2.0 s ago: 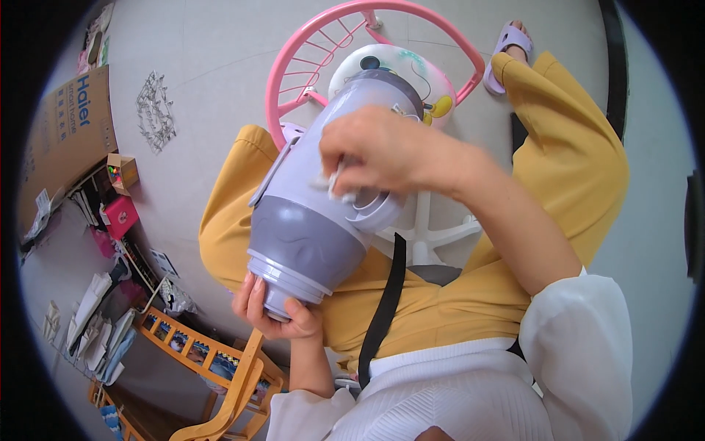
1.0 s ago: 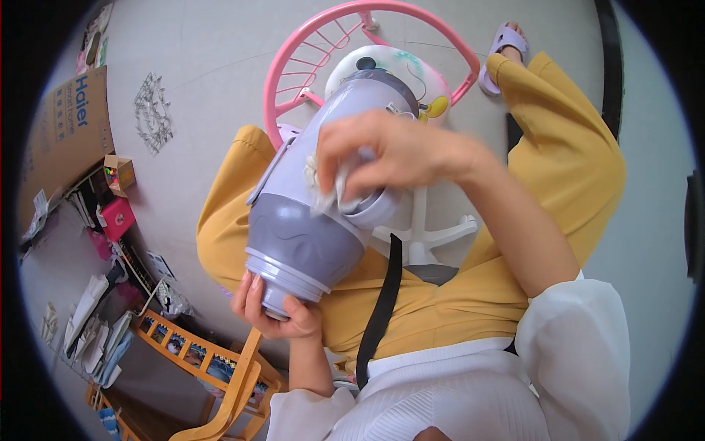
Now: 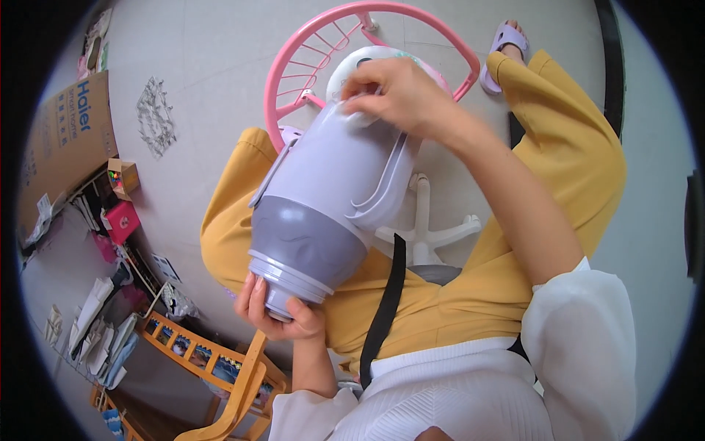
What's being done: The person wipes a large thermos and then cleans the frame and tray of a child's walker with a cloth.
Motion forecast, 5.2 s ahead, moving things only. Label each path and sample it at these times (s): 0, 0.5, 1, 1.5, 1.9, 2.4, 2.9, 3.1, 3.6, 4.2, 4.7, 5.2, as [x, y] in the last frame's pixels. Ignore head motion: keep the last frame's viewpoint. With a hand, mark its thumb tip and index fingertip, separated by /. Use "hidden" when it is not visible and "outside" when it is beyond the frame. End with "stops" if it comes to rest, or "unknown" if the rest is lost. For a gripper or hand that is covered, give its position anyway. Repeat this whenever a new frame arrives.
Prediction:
large lavender thermos: [329, 185] [331, 182] [329, 183] [333, 182] [327, 183] [328, 180] [333, 175] [332, 175] [330, 177] [336, 175] stops
small white cloth: [356, 115] [365, 125] [334, 178] [364, 91] [294, 193] [266, 189] [390, 71] [373, 86] [393, 84] [376, 89] [379, 90] [382, 92]
left hand: [289, 299]/[259, 279] [291, 298]/[259, 280] [292, 297]/[258, 279] [291, 297]/[258, 279] [284, 296]/[253, 279] [283, 297]/[252, 278] [276, 299]/[245, 279] [273, 298]/[242, 278] [273, 299]/[242, 280] [279, 299]/[249, 278] stops
right hand: [355, 107]/[354, 100] [365, 128]/[354, 126] [346, 179]/[331, 169] [366, 103]/[370, 89] [312, 181]/[300, 167] [296, 185]/[288, 181] [397, 72]/[386, 66] [383, 87]/[371, 82] [402, 88]/[395, 82] [382, 90]/[374, 86] [387, 90]/[378, 86] [391, 94]/[382, 89]

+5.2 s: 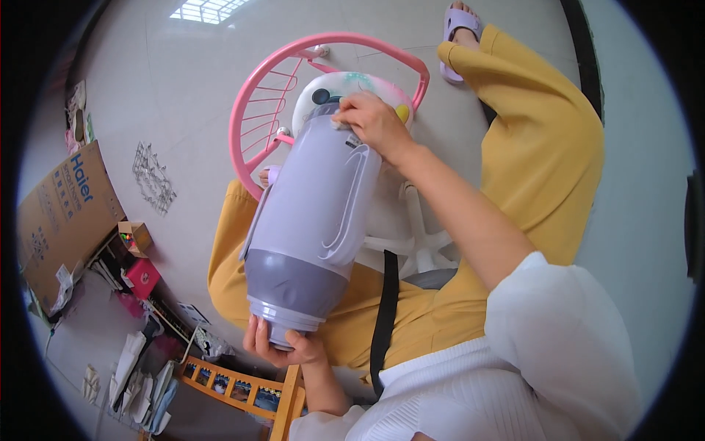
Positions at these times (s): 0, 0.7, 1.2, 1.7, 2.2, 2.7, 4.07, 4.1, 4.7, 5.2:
small white cloth: [338, 122] [352, 134] [340, 120] [337, 119] [351, 129] [377, 148] [373, 143] [380, 147] [358, 139] [346, 124]
left hand: [287, 331]/[259, 320] [282, 330]/[254, 317] [288, 334]/[259, 319] [286, 334]/[258, 319] [286, 336]/[259, 321] [284, 335]/[255, 320] [259, 332]/[235, 319] [259, 332]/[235, 318] [263, 334]/[237, 318] [267, 334]/[238, 319]
right hand: [346, 122]/[337, 120] [364, 136]/[353, 132] [350, 121]/[340, 118] [347, 111]/[334, 111] [368, 130]/[350, 128] [393, 145]/[381, 140] [371, 145]/[365, 144] [378, 145]/[372, 143] [368, 141]/[358, 135] [359, 132]/[348, 126]

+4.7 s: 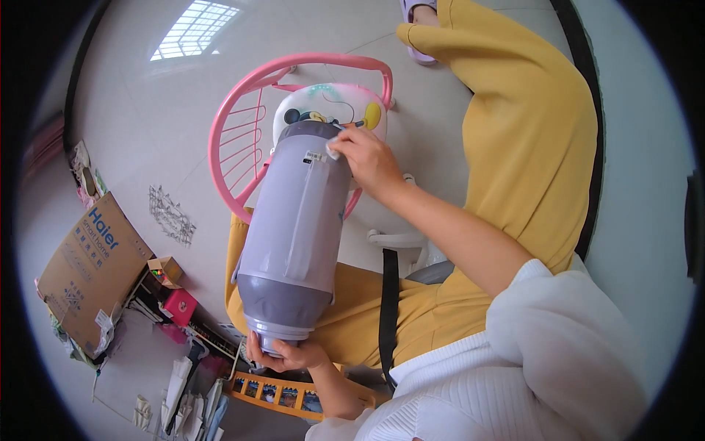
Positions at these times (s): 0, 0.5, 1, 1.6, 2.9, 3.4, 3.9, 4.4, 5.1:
small white cloth: [333, 149] [317, 137] [310, 145] [313, 147] [331, 130] [344, 128] [345, 143] [327, 144] [309, 138]
left hand: [274, 343]/[251, 332] [277, 343]/[253, 332] [274, 342]/[253, 332] [261, 340]/[243, 328] [250, 335]/[235, 322] [263, 339]/[245, 327] [269, 342]/[251, 331] stops
right hand: [343, 149]/[332, 145] [332, 142]/[320, 139] [327, 144]/[311, 140] [333, 158]/[317, 149] [340, 130]/[329, 125] [346, 135]/[337, 124] [348, 152]/[337, 142] [338, 156]/[325, 145] [321, 147]/[304, 140]

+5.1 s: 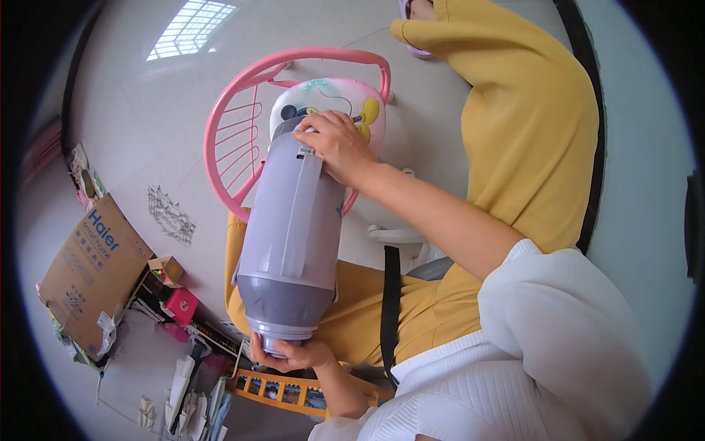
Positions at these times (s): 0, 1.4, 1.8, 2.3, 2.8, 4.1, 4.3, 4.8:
large lavender thermos: [294, 232] [302, 219] [294, 197] [303, 213] [302, 231] stops
small white cloth: [306, 135] [354, 136] [346, 130] [353, 116] [341, 117] [314, 144] [346, 129] [331, 146]
left hand: [274, 344]/[254, 334] [312, 327]/[257, 322] [268, 296]/[212, 287] [268, 310]/[237, 314] [275, 344]/[250, 329] [272, 340]/[256, 330] [269, 338]/[253, 328] [275, 337]/[258, 330]
right hand: [318, 143]/[302, 136] [354, 141]/[351, 133] [350, 135]/[346, 127] [355, 119]/[352, 105] [338, 114]/[329, 109] [337, 141]/[319, 141] [356, 134]/[342, 132] [343, 149]/[328, 149]

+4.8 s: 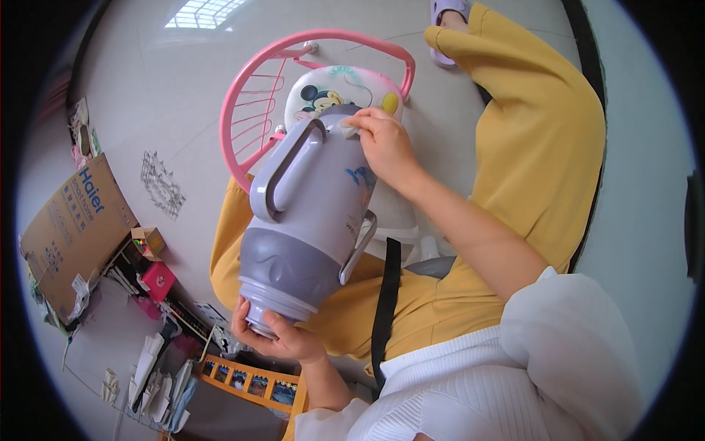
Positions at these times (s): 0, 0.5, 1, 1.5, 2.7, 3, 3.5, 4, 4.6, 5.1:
small white cloth: [349, 129] [301, 223] [317, 203] [330, 213] [329, 223] [317, 226] [321, 221] [322, 211] [320, 220] [317, 223]
left hand: [265, 314]/[246, 305] [261, 314]/[243, 303] [254, 312]/[238, 302] [245, 307]/[234, 297] [237, 307]/[229, 296] [242, 309]/[230, 297] [244, 309]/[233, 297] [247, 310]/[235, 300] [254, 308]/[237, 300] [255, 310]/[239, 301]
right hand: [360, 134]/[345, 131] [335, 217]/[313, 212] [348, 215]/[327, 201] [357, 232]/[335, 217] [335, 213]/[336, 210] [322, 211]/[322, 208] [327, 204]/[328, 202] [317, 210]/[322, 205] [321, 205]/[323, 199] [316, 212]/[321, 207]

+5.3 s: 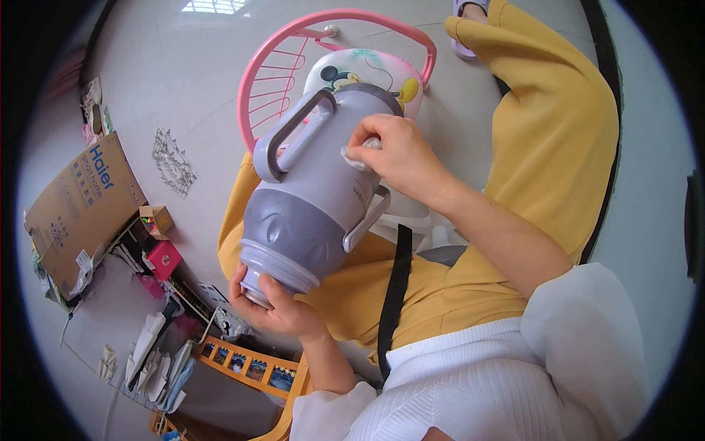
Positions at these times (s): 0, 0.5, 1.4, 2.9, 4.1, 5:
small white cloth: [357, 157] [319, 174] [335, 197] [329, 201] [309, 200] [325, 204]
left hand: [257, 279]/[242, 270] [256, 271]/[242, 262] [232, 269]/[228, 259] stops
right hand: [350, 149]/[353, 146] [337, 196]/[320, 187] [348, 203]/[346, 200] [334, 197]/[339, 193] [322, 197]/[322, 194] [336, 199]/[332, 195]

